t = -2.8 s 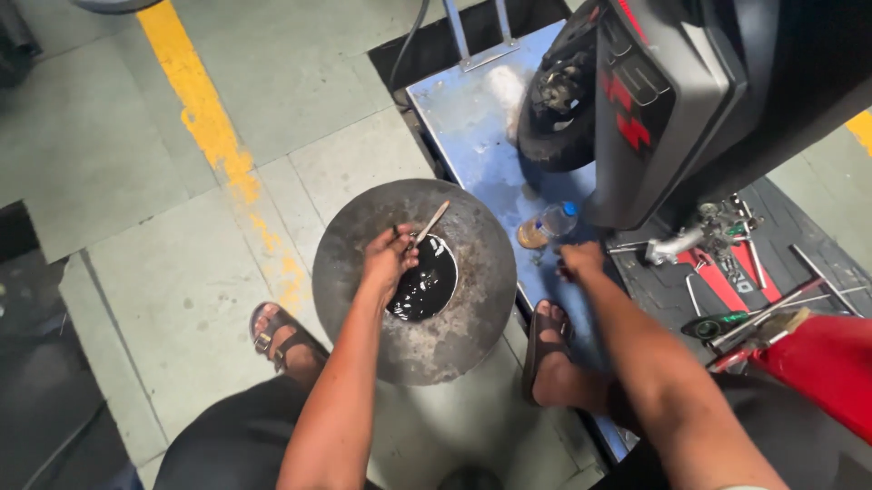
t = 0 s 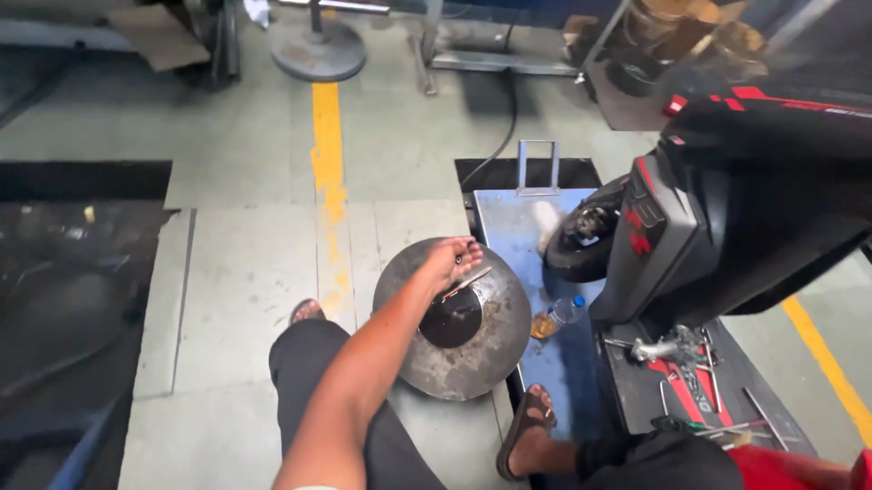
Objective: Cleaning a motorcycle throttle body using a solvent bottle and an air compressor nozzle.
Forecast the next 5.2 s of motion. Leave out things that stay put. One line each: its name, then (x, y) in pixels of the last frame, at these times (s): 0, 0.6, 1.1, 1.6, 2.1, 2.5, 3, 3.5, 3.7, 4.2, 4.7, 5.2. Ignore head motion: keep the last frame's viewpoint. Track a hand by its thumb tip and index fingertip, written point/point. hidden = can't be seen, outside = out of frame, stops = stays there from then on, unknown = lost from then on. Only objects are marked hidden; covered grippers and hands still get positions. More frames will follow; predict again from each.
small black plastic part: (459, 259) (372, 152) (316, 148) (301, 137) (322, 138) (324, 130) (343, 149) (341, 115) (344, 125) (348, 141) (351, 157) (376, 145)
air blow gun with coiled hose: hidden (431, 197) (415, 209) (401, 180) (399, 184) (393, 183) (381, 190) (428, 158) (424, 164) (422, 174) (409, 185) (450, 160)
left hand: (463, 239)/(473, 235) (362, 146)/(369, 136) (287, 122)/(308, 122) (273, 119)/(291, 121) (300, 110)/(326, 97) (313, 112)/(312, 102) (330, 130)/(331, 126) (348, 118)/(345, 97) (354, 122)/(356, 105) (354, 123)/(355, 127) (369, 136)/(369, 140) (374, 133)/(372, 123)
right hand: (692, 238)/(669, 195) (443, 217)/(454, 206) (432, 223)/(433, 205) (420, 206)/(427, 187) (409, 198)/(426, 187) (402, 199)/(422, 188) (392, 211)/(408, 197) (420, 179)/(440, 176) (420, 180)/(443, 178) (419, 193)/(451, 189) (433, 205)/(439, 188) (442, 191)/(465, 182)

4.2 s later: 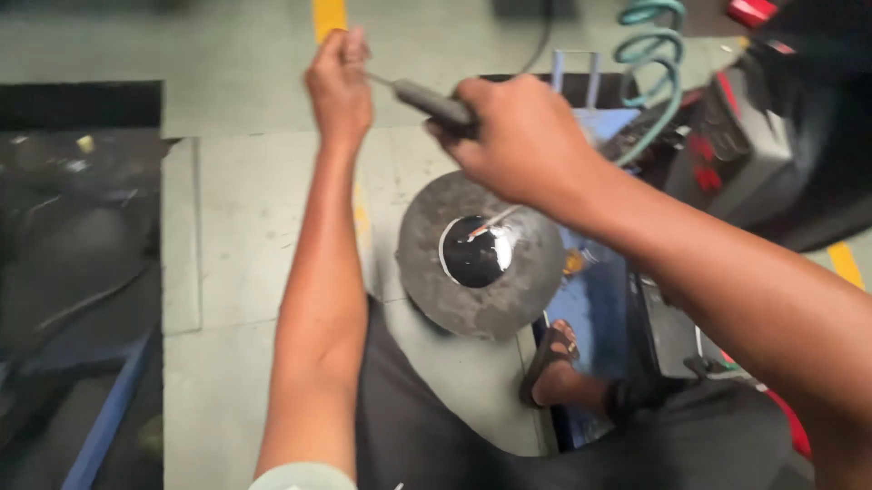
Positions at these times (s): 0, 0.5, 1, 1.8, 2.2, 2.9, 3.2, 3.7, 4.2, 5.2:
small black plastic part: (349, 65) (354, 86) (383, 71) (386, 72) (386, 84) (391, 68) (385, 69) (391, 71) (388, 64) (408, 79)
air blow gun with coiled hose: (436, 105) (419, 119) (471, 86) (446, 153) (461, 146) (470, 116) (464, 116) (459, 112) (481, 111) (531, 78)
left hand: (355, 41)/(358, 47) (374, 59)/(374, 65) (380, 56)/(378, 43) (375, 52)/(390, 46) (375, 56)/(403, 37) (385, 53)/(401, 45) (382, 50)/(393, 44) (384, 50)/(399, 47) (393, 55)/(401, 26) (418, 83)/(429, 70)
right hand: (432, 130)/(472, 125) (450, 145)/(457, 124) (461, 128)/(489, 115) (466, 165)/(485, 148) (474, 157)/(489, 141) (471, 143)/(497, 134) (473, 143)/(497, 132) (471, 140)/(492, 124) (478, 126)/(499, 110) (526, 105)/(570, 138)

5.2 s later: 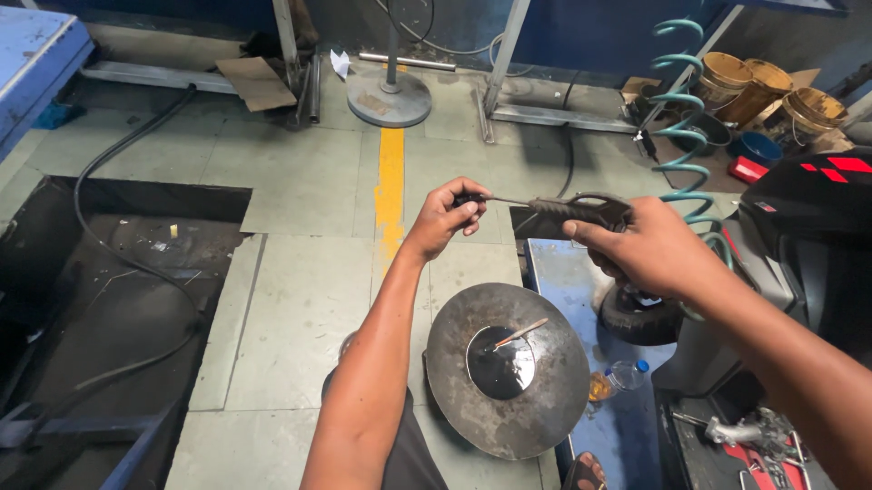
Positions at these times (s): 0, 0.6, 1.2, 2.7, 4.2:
air blow gun with coiled hose: (572, 214) (579, 221) (532, 240) (526, 252) (547, 254)
left hand: (475, 205)/(484, 196) (477, 202)/(491, 186) (466, 187)/(467, 183) (458, 181)/(489, 189) (483, 188)/(492, 177)
right hand: (568, 233)/(604, 262) (562, 244)/(587, 259) (540, 272)/(554, 259) (527, 270)/(548, 264) (543, 273)/(562, 263)

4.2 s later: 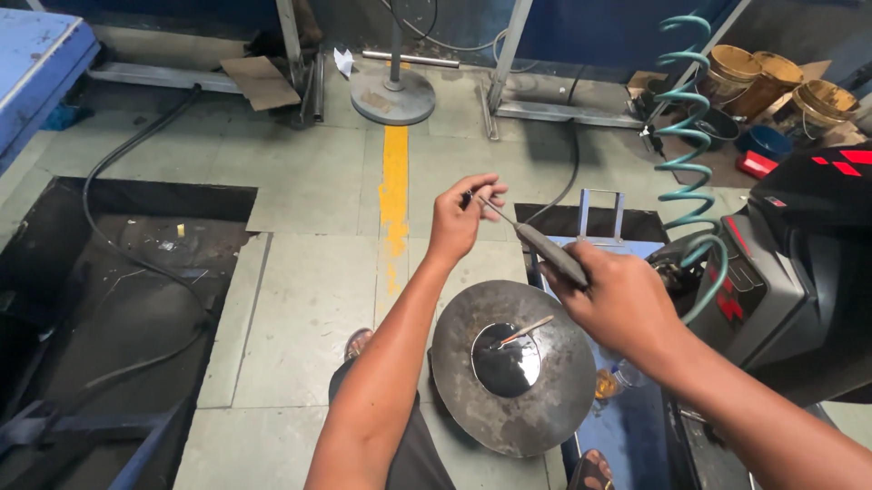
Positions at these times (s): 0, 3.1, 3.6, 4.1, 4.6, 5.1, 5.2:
small black plastic part: (467, 199) (498, 236) (555, 394) (514, 417) (483, 386) (462, 359) (464, 361)
air blow gun with coiled hose: (550, 253) (593, 117) (593, 117) hidden hidden hidden hidden
left hand: (486, 189)/(495, 178) (501, 226)/(502, 223) (561, 380)/(560, 378) (503, 420)/(508, 415) (481, 383)/(479, 382) (450, 372)/(444, 369) (453, 374)/(447, 371)

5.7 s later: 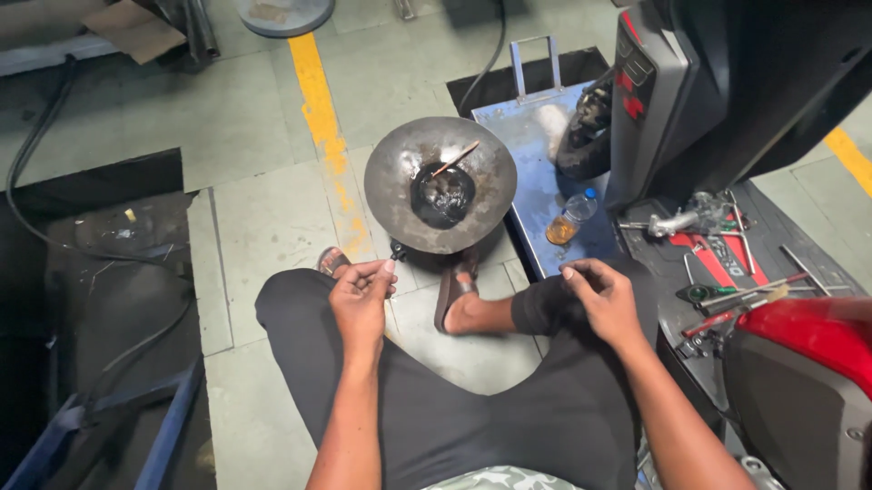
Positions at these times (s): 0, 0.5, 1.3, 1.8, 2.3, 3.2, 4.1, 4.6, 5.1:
left hand: (388, 266)/(386, 265) (385, 269)/(382, 268) (379, 270)/(377, 270) (381, 270)/(377, 271) (378, 271)/(376, 272) (379, 265)/(377, 267) (418, 263)/(417, 254) unknown
right hand: (569, 273)/(566, 270) (563, 271)/(559, 267) (569, 280)/(564, 275) (569, 280)/(564, 275) (572, 282)/(566, 277) (586, 287)/(580, 282) (549, 317)/(546, 310) unknown

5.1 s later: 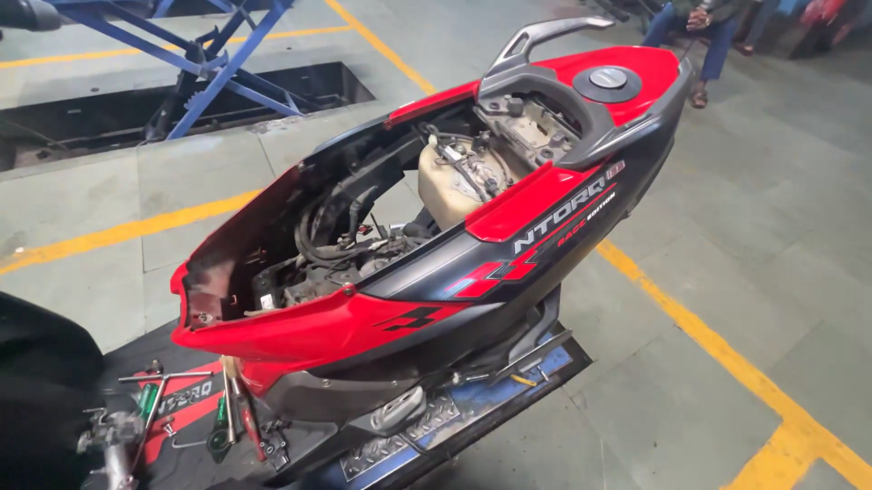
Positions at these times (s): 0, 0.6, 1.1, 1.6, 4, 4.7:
small black plastic part: hidden (190, 486) (289, 367) (240, 388) hidden hidden
left hand: (216, 474)/(198, 430) outside outside outside unknown
right hand: (228, 455)/(222, 463) (190, 487)/outside (275, 373)/(274, 364) (240, 392)/(236, 380) (176, 383)/(184, 384) (152, 386)/(152, 378)

